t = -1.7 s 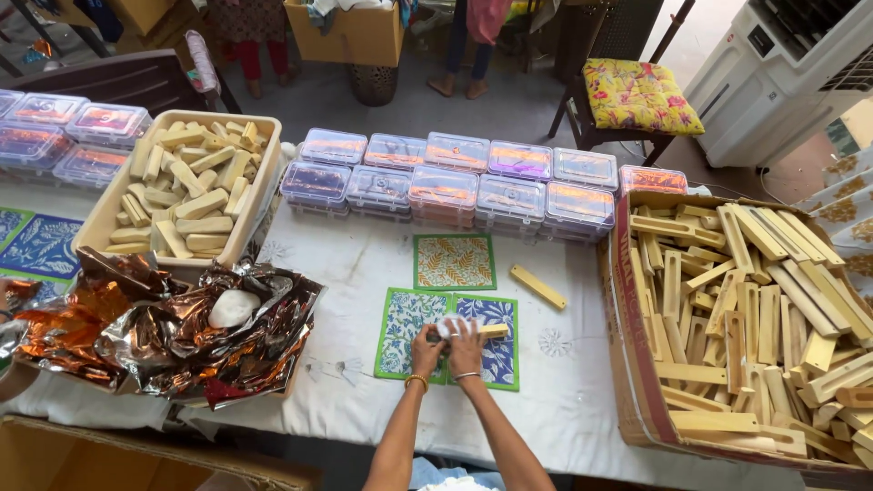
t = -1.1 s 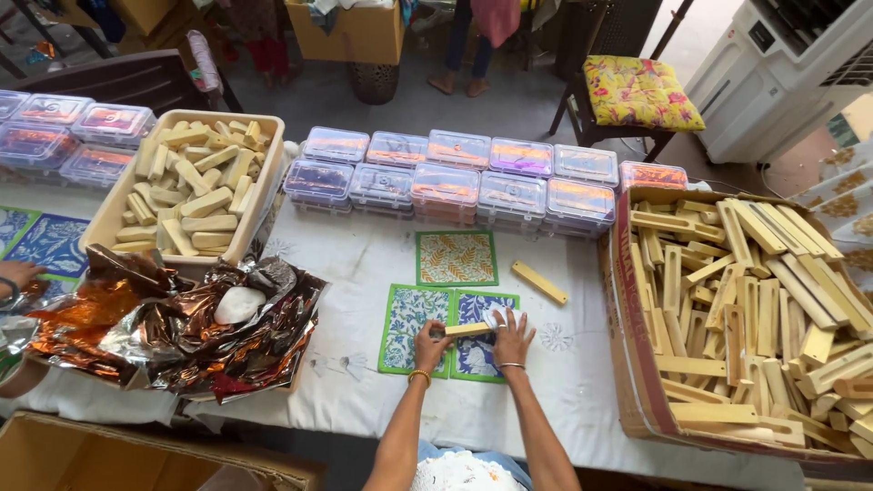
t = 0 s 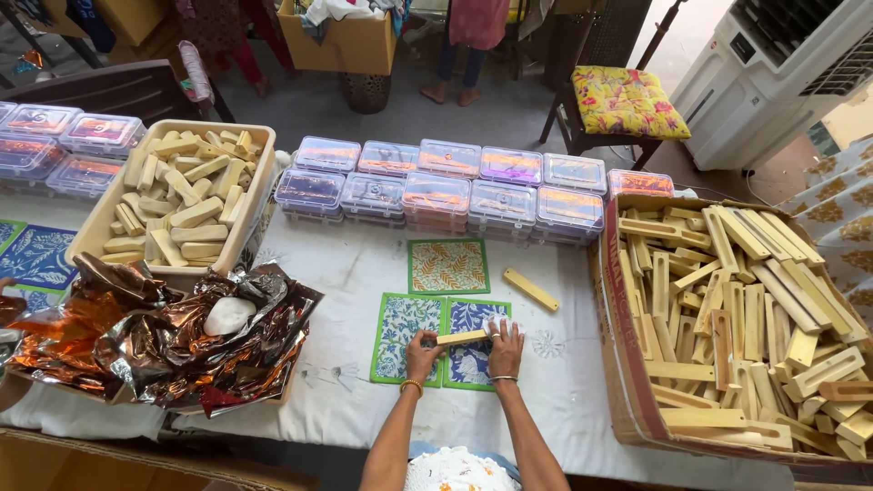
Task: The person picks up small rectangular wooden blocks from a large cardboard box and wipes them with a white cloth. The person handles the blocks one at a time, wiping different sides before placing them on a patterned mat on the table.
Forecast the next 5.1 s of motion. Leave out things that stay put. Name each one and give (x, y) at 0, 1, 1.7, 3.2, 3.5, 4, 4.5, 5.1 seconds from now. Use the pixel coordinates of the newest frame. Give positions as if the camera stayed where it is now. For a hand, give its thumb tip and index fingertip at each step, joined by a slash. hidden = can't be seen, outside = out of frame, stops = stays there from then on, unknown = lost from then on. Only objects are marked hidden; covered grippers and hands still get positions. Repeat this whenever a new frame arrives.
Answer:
white wiping cloth: (499, 329) (477, 334) (494, 334) (466, 340) (484, 332) (451, 347) (459, 339) (471, 324)
left hand: (446, 343)/(437, 334) (441, 335)/(445, 333) (443, 337)/(449, 340) (429, 325)/(449, 342) (430, 326)/(448, 343) (427, 327)/(447, 345) (452, 333)/(448, 340) (454, 318)/(453, 328)
right hand: (498, 340)/(493, 318) (480, 347)/(479, 325) (493, 336)/(494, 323) (471, 350)/(466, 329) (477, 337)/(478, 328) (456, 352)/(451, 332) (458, 341)/(460, 327) (479, 330)/(484, 309)

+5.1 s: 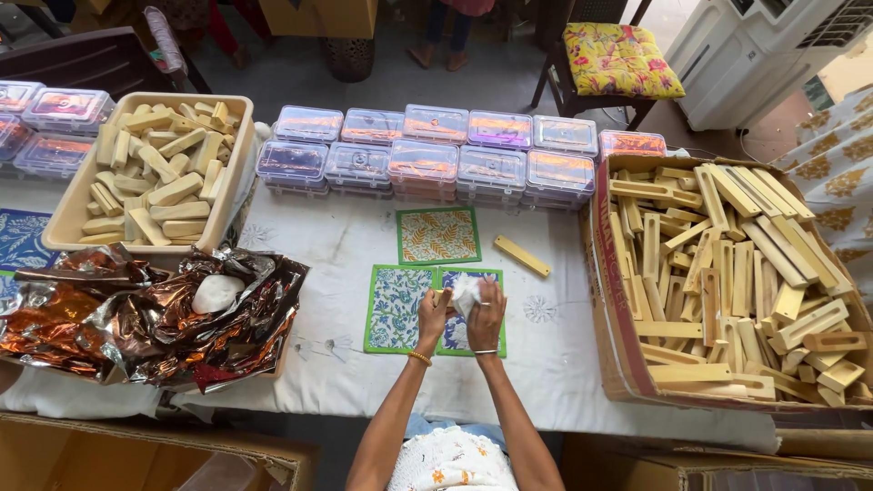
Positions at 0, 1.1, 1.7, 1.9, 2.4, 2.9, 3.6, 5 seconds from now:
white wiping cloth: (467, 293) (490, 312) (497, 305) (493, 305) (482, 310) (483, 314) (487, 301) (490, 290)
left hand: (449, 288)/(449, 299) (440, 290)/(452, 303) (467, 292)/(461, 292) (456, 289)/(461, 294) (461, 291)/(459, 288) (462, 288)/(465, 288) (461, 287)/(466, 285) (468, 280)/(473, 279)
right hand: (474, 300)/(480, 279) (494, 305)/(494, 303) (510, 296)/(503, 300) (492, 304)/(498, 293) (493, 296)/(480, 315) (497, 301)/(484, 311) (500, 290)/(488, 294) (494, 283)/(497, 274)

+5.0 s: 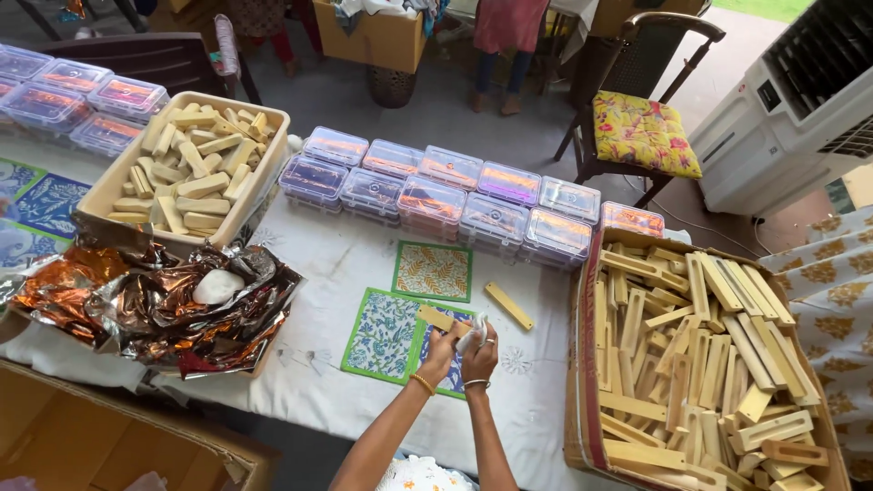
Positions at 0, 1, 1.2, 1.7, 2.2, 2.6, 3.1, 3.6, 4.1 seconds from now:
slotted wooden block: (445, 322) (446, 310) (456, 313) (431, 308) (451, 331) (444, 356) (455, 357) (446, 356) (447, 363)
left hand: (456, 319)/(461, 318) (450, 318)/(455, 310) (462, 325)/(456, 309) (447, 317)/(459, 318) (451, 340)/(445, 344) (454, 360)/(445, 349) (461, 359)/(460, 376) (456, 361)/(443, 352) (453, 357)/(456, 375)
right hand: (478, 328)/(483, 319) (471, 335)/(478, 328) (491, 330)/(477, 327) (453, 331)/(462, 324) (485, 323)/(495, 315) (483, 318)/(475, 329) (491, 317)/(479, 327) (467, 323)/(473, 336) (492, 315)/(474, 327)

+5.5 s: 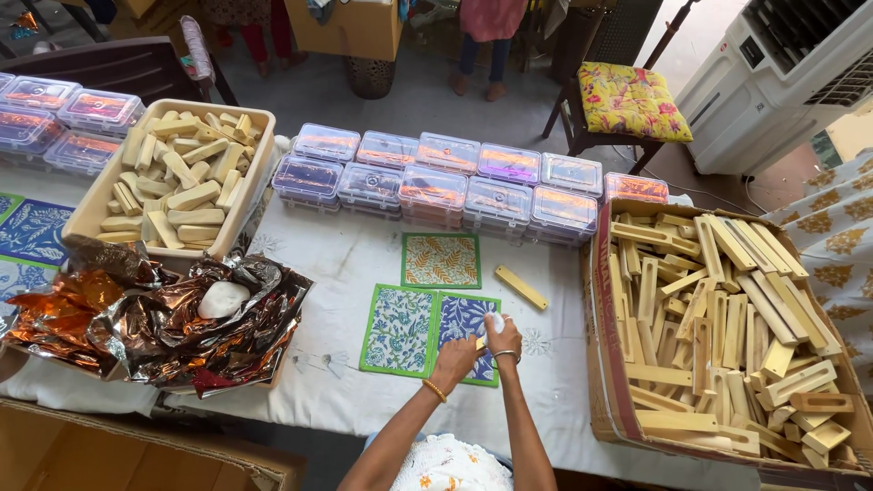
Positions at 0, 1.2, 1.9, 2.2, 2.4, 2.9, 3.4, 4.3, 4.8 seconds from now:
slotted wooden block: (476, 346) (475, 349) (472, 357) (478, 357) (479, 350) (487, 352) (489, 343) (491, 331) (487, 331)
white wiping cloth: (494, 323) (499, 324) (496, 334) (506, 329) (505, 331) (522, 325) (515, 330) (491, 330) (488, 327)
left hand: (487, 350)/(472, 344) (475, 340)/(469, 369) (481, 348)/(465, 366) (481, 339)/(486, 360) (480, 343)/(479, 357) (483, 340)/(494, 361) (481, 346)/(474, 358) (473, 341)/(477, 359) (470, 338)/(470, 359)
right hand: (486, 316)/(501, 318) (511, 309)/(494, 310) (501, 312)/(495, 320) (516, 309)/(506, 319) (512, 308)/(507, 316) (538, 316)/(519, 319) (514, 310)/(509, 315) (492, 309)/(489, 318) (483, 309)/(480, 322)

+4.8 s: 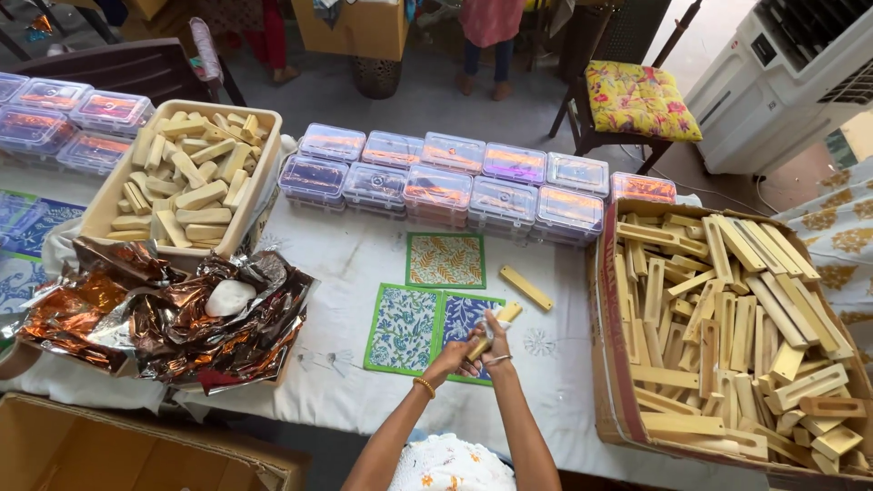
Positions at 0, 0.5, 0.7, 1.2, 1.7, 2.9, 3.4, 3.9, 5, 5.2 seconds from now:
slotted wooden block: (494, 331) (487, 340) (495, 320) (504, 321) (499, 335) (506, 327) (505, 351) (484, 325) (456, 333) (455, 336)
white wiping cloth: (495, 327) (522, 329) (491, 326) (505, 323) (535, 319) (507, 331) (541, 332) (482, 339) (470, 342) (480, 346)
left hand: (477, 338)/(477, 359) (477, 345)/(468, 344) (483, 345)/(471, 328) (478, 326)/(483, 354) (478, 332)/(476, 359) (482, 335)/(484, 363) (485, 347)/(482, 377) (475, 342)/(470, 354) (453, 321)/(446, 326) (439, 316)/(437, 321)
right hand: (490, 309)/(487, 322) (522, 309)/(515, 317) (491, 306)/(488, 311) (515, 307)/(502, 315) (539, 303)/(528, 313) (519, 311)/(509, 313) (549, 313)/(540, 323) (471, 324)/(476, 329) (459, 350)/(469, 334) (461, 361)/(473, 349)

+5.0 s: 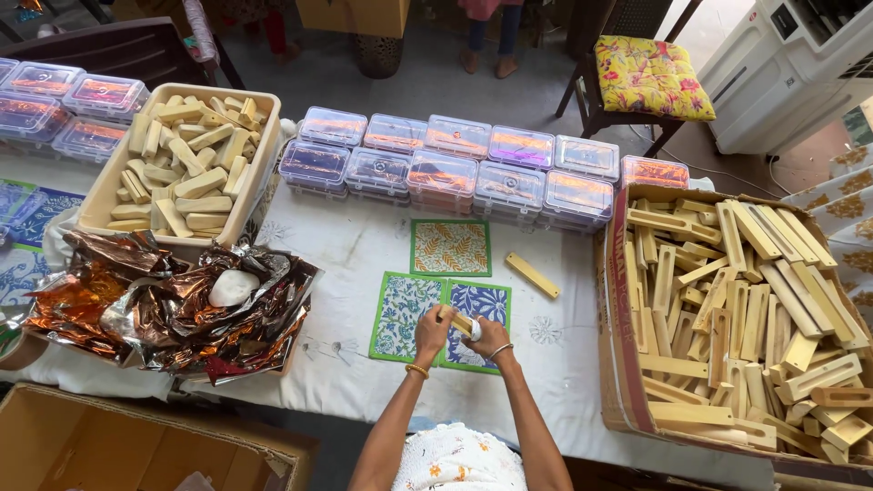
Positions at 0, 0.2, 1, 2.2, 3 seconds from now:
slotted wooden block: (460, 322) (458, 324) (488, 328) (487, 325) (410, 294)
white wiping cloth: (473, 330) (484, 334) (528, 325) (529, 319) (533, 292)
left hand: (457, 309)/(449, 314) (442, 305)/(440, 309) (472, 324)/(466, 342) (466, 331)/(467, 348) (426, 326)/(398, 314)
right hand: (462, 338)/(473, 322) (464, 350)/(477, 338) (533, 301)/(522, 313) (531, 301)/(531, 309) (527, 299)/(540, 284)

